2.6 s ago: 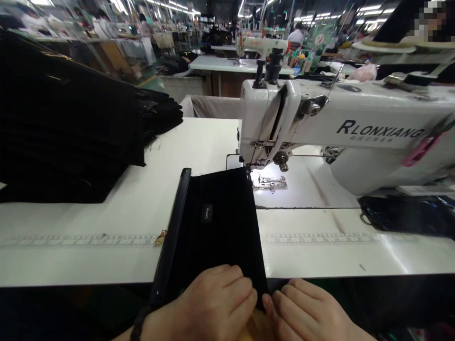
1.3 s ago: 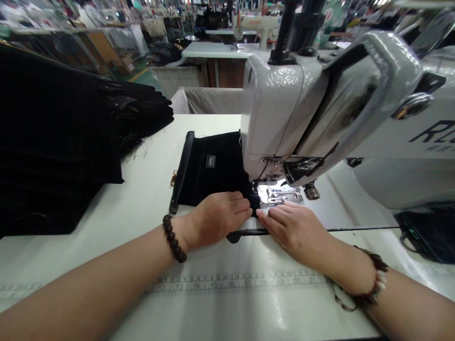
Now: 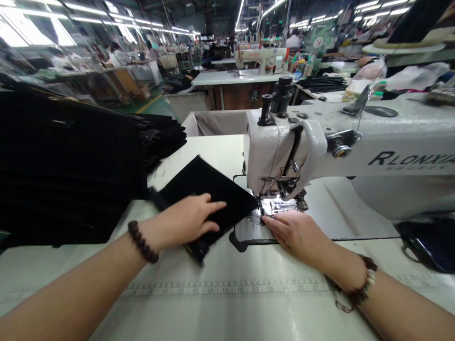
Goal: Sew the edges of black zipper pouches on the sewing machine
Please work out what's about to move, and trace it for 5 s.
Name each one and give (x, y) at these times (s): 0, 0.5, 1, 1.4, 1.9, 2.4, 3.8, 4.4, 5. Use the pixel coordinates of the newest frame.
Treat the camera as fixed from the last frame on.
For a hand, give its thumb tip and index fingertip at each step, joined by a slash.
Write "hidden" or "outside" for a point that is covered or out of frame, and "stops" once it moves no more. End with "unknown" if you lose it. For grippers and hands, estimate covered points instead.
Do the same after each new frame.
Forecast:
black zipper pouch: (202, 204) (208, 268) (206, 279) (208, 288) (213, 281) (217, 278) (212, 223) (213, 199) (211, 212)
left hand: (217, 223)/(227, 204) outside/(281, 287) (257, 338)/(268, 303) outside/(274, 307) (270, 330)/(280, 303) (278, 316)/(286, 295) (248, 247)/(260, 238) (247, 212)/(254, 207) (251, 241)/(261, 230)
right hand: (270, 224)/(263, 220) (276, 228)/(261, 218) outside/(275, 302) (303, 321)/(276, 294) (318, 334)/(284, 316) (332, 331)/(291, 314) (269, 245)/(270, 249) (278, 218)/(274, 218) (270, 245)/(267, 231)

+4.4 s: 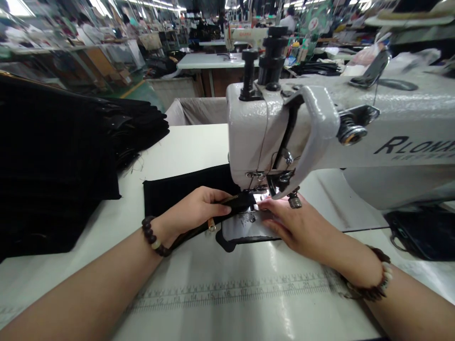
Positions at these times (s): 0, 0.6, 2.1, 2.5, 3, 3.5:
black zipper pouch: (196, 197) (195, 211) (196, 188) (195, 188) hidden hidden
left hand: (234, 210)/(243, 203) (239, 241)/(251, 229) (233, 217)/(245, 204) (232, 214)/(242, 203) unknown
right hand: (268, 216)/(265, 215) (259, 244)/(257, 229) (258, 217)/(252, 205) (260, 216)/(259, 219) (234, 276)/(224, 212) (210, 270)/(208, 251)

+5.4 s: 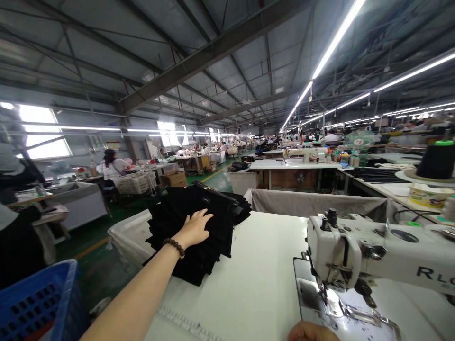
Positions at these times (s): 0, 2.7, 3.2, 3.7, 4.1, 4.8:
black zipper pouch: (199, 208) (216, 207) stops

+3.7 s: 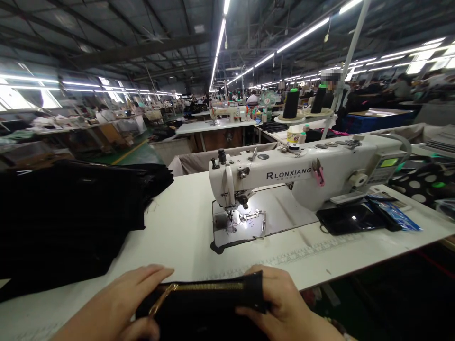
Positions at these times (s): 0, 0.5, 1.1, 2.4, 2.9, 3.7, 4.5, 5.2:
black zipper pouch: (206, 311) (214, 311) (218, 326) (201, 322) (196, 320) (184, 319) (148, 317) (126, 328)
right hand: (238, 315)/(238, 316) (233, 314)/(229, 320) (232, 318)/(230, 322) (219, 289)/(225, 293) (213, 276)/(218, 282) (198, 260)/(197, 272) (195, 274)/(197, 274) (180, 282)/(188, 265)

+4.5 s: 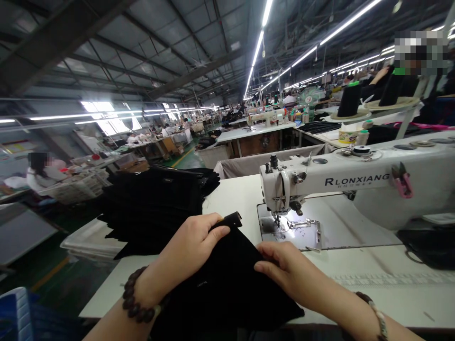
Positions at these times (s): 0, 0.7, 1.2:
black zipper pouch: (227, 289) (217, 291) (240, 278)
left hand: (228, 226)/(220, 241) (230, 220)/(224, 234) (254, 234)/(251, 241)
right hand: (258, 266)/(259, 266) (251, 268)/(253, 256) (278, 269)/(259, 261)

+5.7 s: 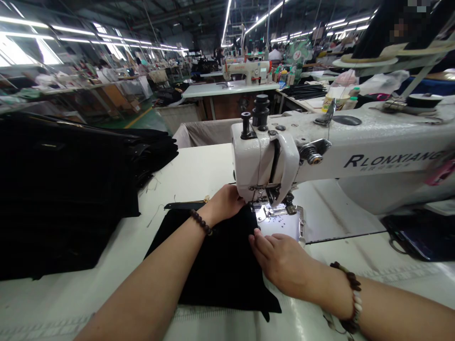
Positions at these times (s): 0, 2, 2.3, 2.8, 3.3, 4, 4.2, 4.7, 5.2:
black zipper pouch: (213, 258) (213, 245) (203, 240) (199, 243) (201, 246) (205, 242) (206, 243) (204, 243) (204, 226)
metal swing-away seam guide: (301, 222) (301, 222) (282, 218) (280, 215) stops
left hand: (245, 199)/(251, 199) (245, 212)/(246, 202) (255, 298)/(262, 255) (234, 239)/(244, 234) (251, 275)/(261, 263) (263, 292)/(271, 284) (261, 293)/(271, 284) (259, 300)/(267, 289) (253, 276)/(262, 272)
right hand: (266, 257)/(248, 240) (280, 245)/(263, 225) (286, 239)/(285, 231) (279, 276)/(269, 265) (277, 308)/(266, 291) (280, 320)/(274, 305) (285, 315)/(291, 322) (289, 313)/(271, 295) (285, 294)/(266, 276)

